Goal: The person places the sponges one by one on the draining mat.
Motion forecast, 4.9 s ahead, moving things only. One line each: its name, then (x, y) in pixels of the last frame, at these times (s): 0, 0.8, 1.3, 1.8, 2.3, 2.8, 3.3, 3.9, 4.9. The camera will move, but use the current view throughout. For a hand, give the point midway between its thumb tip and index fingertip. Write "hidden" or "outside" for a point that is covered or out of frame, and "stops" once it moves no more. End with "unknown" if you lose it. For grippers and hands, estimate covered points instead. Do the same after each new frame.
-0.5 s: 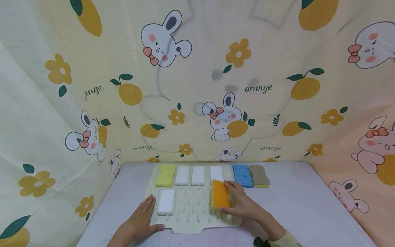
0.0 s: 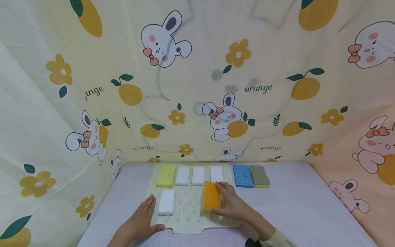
orange sponge: (212, 196) (199, 197) (191, 198) (186, 201) stops
right hand: (216, 196) (203, 197) (195, 198) (191, 200) (188, 200) (187, 202) (188, 202) (190, 199) (227, 173)

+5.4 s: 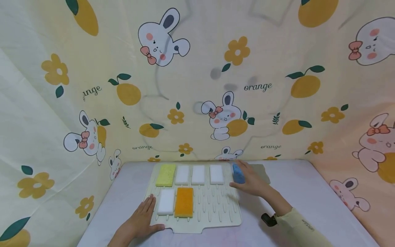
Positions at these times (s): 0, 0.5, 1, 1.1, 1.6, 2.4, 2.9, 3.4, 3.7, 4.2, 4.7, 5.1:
gray and yellow wavy sponge: (261, 172) (261, 172) (261, 172) (261, 172) (261, 172) (258, 175) (259, 175) (259, 175) (260, 174) (259, 172) (251, 174) (243, 175)
right hand: (237, 172) (246, 171) (253, 171) (254, 171) (258, 172) (259, 174) (259, 175) (259, 175) (260, 173) (260, 171) (252, 172) (244, 175)

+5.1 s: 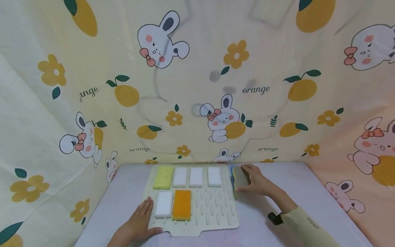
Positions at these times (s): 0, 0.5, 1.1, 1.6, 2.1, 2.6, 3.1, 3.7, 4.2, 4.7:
gray and yellow wavy sponge: (241, 178) (231, 184) (222, 189) (216, 194) (209, 199) (204, 202) stops
right hand: (242, 178) (233, 183) (224, 188) (216, 193) (210, 197) (205, 201) (202, 201) (201, 201) (204, 194) (213, 188)

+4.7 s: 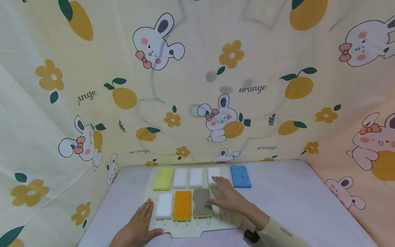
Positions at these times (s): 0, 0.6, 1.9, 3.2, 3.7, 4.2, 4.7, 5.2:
blue sponge: (241, 176) (241, 176) (240, 176) (240, 176) (240, 176) (241, 177) (237, 184) (231, 195)
right hand: (212, 188) (228, 182) (241, 175) (244, 176) (243, 177) (245, 177) (241, 184) (235, 194)

